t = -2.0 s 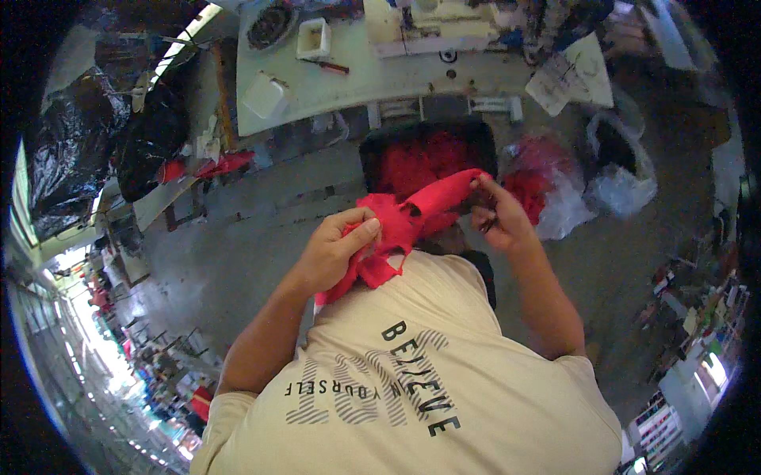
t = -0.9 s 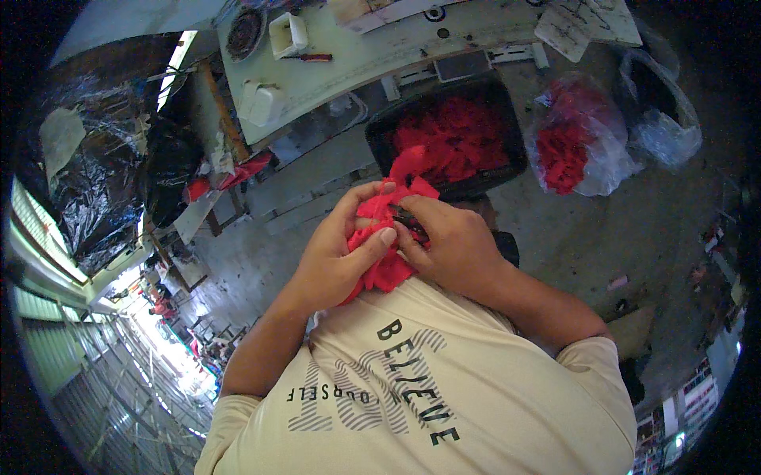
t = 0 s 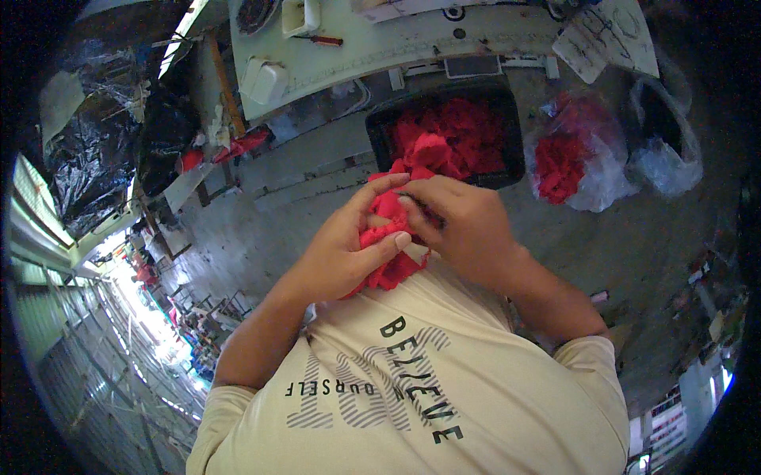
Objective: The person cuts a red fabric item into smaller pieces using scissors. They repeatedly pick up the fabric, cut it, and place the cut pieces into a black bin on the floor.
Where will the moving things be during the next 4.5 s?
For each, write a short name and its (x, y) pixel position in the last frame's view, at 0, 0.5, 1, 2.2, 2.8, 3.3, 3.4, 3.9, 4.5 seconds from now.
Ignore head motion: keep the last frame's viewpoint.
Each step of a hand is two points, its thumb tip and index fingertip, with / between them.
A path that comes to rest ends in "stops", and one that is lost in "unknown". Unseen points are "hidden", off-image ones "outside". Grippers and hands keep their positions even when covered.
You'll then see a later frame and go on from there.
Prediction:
chain of red fabric pieces: (392, 216) (368, 234) (389, 199) (332, 217) (319, 258) (321, 252) (320, 254) (320, 252) (311, 254)
small black scissors (thread snips): (424, 211) (424, 234) (521, 147) (480, 238) (435, 238) (388, 224) (391, 226) (394, 234) (441, 202)
left hand: (405, 236)/(401, 183) (360, 199)/(384, 180) (389, 225)/(395, 197) (299, 278)/(294, 267) (300, 308)/(291, 298) (285, 314)/(279, 305) (286, 317)/(279, 307) (284, 321)/(277, 309) (276, 312)/(272, 302)
right hand: (409, 208)/(416, 191) (386, 246)/(390, 215) (485, 157)/(461, 107) (467, 245)/(470, 233) (425, 250)/(432, 227) (382, 229)/(385, 207) (385, 235)/(389, 213) (392, 247)/(397, 225) (427, 216)/(431, 198)

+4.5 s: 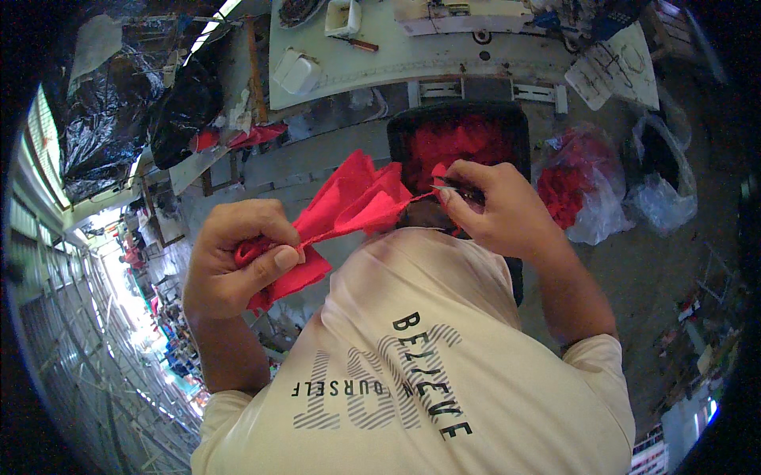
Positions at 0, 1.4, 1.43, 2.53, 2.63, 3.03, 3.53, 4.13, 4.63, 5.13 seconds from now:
chain of red fabric pieces: (338, 214) (337, 205) (337, 204) (354, 198) (358, 189) (379, 176) (383, 169) (370, 186) (285, 205) (291, 175)
small black scissors (thread snips): (461, 190) (427, 208) (429, 210) (455, 193) (442, 207) (409, 206) (436, 183) (477, 163) (398, 179) outside
left hand: (297, 256)/(292, 250) (294, 251)/(288, 241) (294, 250)/(288, 241) (330, 231)/(315, 215) (340, 227)/(327, 202) (361, 213)/(363, 167) (371, 195)/(374, 153) (361, 194)/(348, 145) (207, 136)/(223, 87) (214, 98)/(239, 82)
right hand: (448, 200)/(451, 187) (432, 220)/(436, 203) (435, 221)/(440, 205) (448, 208)/(457, 188) (430, 225)/(440, 197) (408, 219)/(432, 200) (428, 191)/(445, 181) (450, 167)/(466, 154) (374, 193)/(368, 169) (184, 58)/outside

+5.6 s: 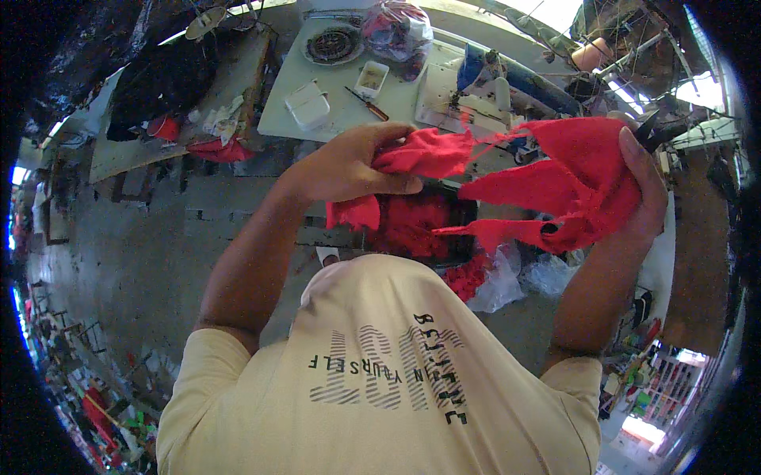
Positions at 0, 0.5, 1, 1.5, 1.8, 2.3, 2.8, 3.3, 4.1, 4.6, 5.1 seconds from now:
chain of red fabric pieces: (523, 184) (516, 189) (480, 193) (413, 116) (443, 211) (484, 181) (460, 205) (447, 222) (433, 187) (361, 221) (312, 179)
small black scissors (thread snips): (648, 133) (652, 154) (667, 167) (488, 212) (490, 215) (513, 209) (516, 243) (487, 248) (446, 237) (417, 229) (421, 203)
left hand: (425, 192)/(424, 143) (382, 116)/(379, 125) (294, 84)/(313, 66) (352, 38)/(343, 18) (427, 58)/(412, 49) (469, 7)/outside (474, 100)/(451, 71) (447, 235)/(449, 217) (465, 189)/(453, 143) (360, 233)/(376, 179) (250, 120)/(254, 149)
right hand: (629, 133)/(607, 114) (639, 172)/(630, 138) (656, 188)/(627, 153) (460, 240)/(463, 223) (461, 227)/(466, 221) (489, 212)/(487, 205) (486, 242)/(470, 242) (463, 236)/(458, 225) (439, 212)/(440, 185) (385, 241)/(384, 234) (396, 220)/(399, 210)

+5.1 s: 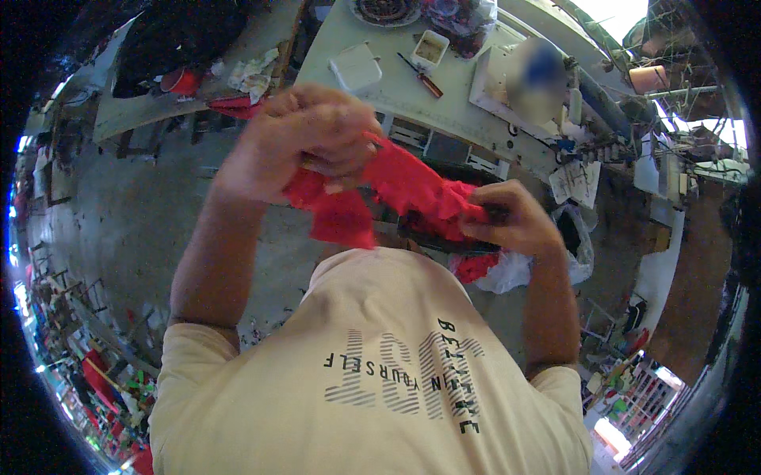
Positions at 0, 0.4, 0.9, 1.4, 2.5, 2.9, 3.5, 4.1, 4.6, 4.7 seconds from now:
chain of red fabric pieces: (398, 184) (388, 189) (360, 212) (251, 200) (305, 158) (332, 181) (263, 176) (417, 284) (299, 363) (278, 384)
small black scissors (thread snips): (495, 215) (452, 197) (400, 259) (415, 180) (407, 168) (365, 222) (417, 224) (497, 289) (425, 282) (445, 291)
left hand: (349, 113)/(345, 151) (334, 177)/(345, 189) (329, 160)/(346, 186) (143, 135)/(169, 177) (290, 162)/(310, 171) (297, 146)/(304, 166) (160, 135)/(183, 158) (398, 302)/(404, 303) (185, 445)/(217, 442) (165, 429)/(192, 423)
right hand: (468, 228)/(470, 217) (418, 202)/(413, 180) (381, 280)/(368, 229) (379, 191)/(381, 168) (372, 170)/(363, 165) (341, 230)/(344, 210) (395, 246)/(391, 222) (462, 304)/(459, 282) (408, 306)/(401, 287) (426, 314)/(413, 303)

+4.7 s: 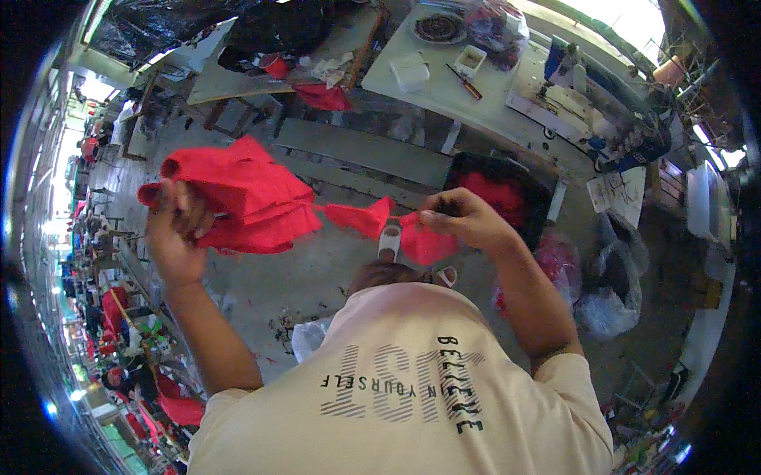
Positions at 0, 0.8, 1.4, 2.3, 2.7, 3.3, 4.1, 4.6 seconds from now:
chain of red fabric pieces: (262, 202) (398, 201) (415, 208) (368, 187) (341, 139) (362, 178) (326, 148) (370, 184)
small black scissors (thread snips): (446, 208) (439, 205) (436, 197) (418, 232) (409, 239) (406, 190) (423, 175) (369, 205)
left hand: (157, 186)/(177, 206) (407, 194)/(421, 201) (425, 210)/(438, 228) (355, 159)/(365, 167) (335, 131)/(342, 142) (359, 180)/(350, 196) (311, 130)/(309, 144) (363, 185)/(380, 198)
right hand: (423, 222)/(416, 221) (409, 205)/(402, 189) (406, 192)/(423, 160) (396, 222)/(393, 234) (392, 238)/(396, 236) (380, 196)/(390, 187) (405, 172)/(405, 181) (353, 197)/(361, 183)

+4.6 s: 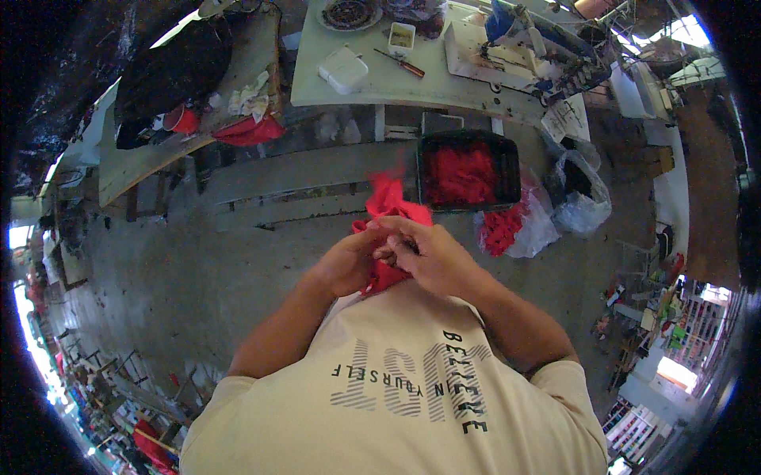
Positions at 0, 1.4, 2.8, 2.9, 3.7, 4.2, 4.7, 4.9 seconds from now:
chain of red fabric pieces: (390, 220) (336, 200) (389, 184) (421, 216) (441, 197) (503, 173) (523, 181) (507, 165)
small black scissors (thread snips): (408, 245) (479, 221) (495, 231) (472, 223) (499, 203) (569, 195) (566, 199) (542, 184)
left hand: (379, 223)/(400, 227) (292, 172)/(316, 184) (404, 179)/(420, 153) (438, 211)/(454, 185) (460, 151)/(441, 179) (480, 170)/(466, 165) (532, 170)/(519, 152) (530, 177)/(516, 153)
right hand: (389, 245)/(381, 224) (448, 238)/(449, 216) (456, 245)/(457, 223) (449, 241)/(452, 219) (481, 223)/(474, 202) (557, 215)/(561, 199) (558, 214)/(538, 207) (533, 194)/(512, 195)

